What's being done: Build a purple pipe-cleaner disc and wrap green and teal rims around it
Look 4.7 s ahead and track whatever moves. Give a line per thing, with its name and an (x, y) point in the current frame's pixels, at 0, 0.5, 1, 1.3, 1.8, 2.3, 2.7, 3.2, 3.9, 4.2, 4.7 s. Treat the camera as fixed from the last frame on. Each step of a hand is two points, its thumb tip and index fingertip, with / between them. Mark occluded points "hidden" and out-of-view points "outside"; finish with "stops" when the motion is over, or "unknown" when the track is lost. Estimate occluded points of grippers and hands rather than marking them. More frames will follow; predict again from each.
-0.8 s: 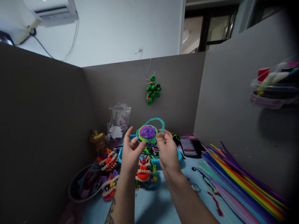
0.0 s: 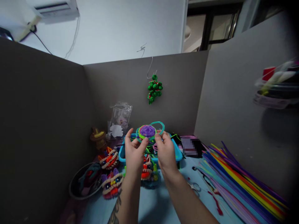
purple pipe-cleaner disc with green rim: (147, 131) (146, 134) (148, 137) (153, 132) (162, 174) (161, 180) stops
teal pipe cleaner: (162, 129) (162, 129) (161, 129) (168, 128) (176, 172) (177, 179) (181, 182) (180, 182) (179, 182) (180, 177) (178, 174)
left hand: (147, 137)/(134, 130) (144, 139)/(136, 133) (146, 142)/(140, 133) (142, 139)/(133, 133) (162, 186)/(155, 172) (163, 189)/(153, 180) (164, 192)/(155, 179) (161, 195)/(160, 187) (162, 194)/(160, 188) (163, 194)/(160, 185) (164, 199)/(161, 182)
right hand: (156, 133)/(154, 133) (159, 132)/(160, 132) (157, 133)/(159, 134) (162, 131)/(164, 133) (170, 178)/(172, 179) (167, 189)/(172, 187) (168, 189)/(172, 189) (168, 190)/(172, 190) (166, 191)/(171, 192) (167, 190)/(175, 182) (169, 193)/(166, 191)

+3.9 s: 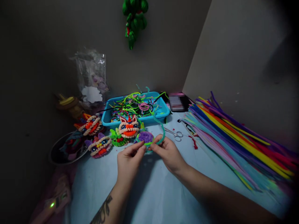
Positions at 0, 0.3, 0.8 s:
teal pipe cleaner: (164, 134) (164, 130) (163, 128)
right hand: (150, 144)/(155, 144) (152, 144)/(159, 135) (153, 145)/(151, 144)

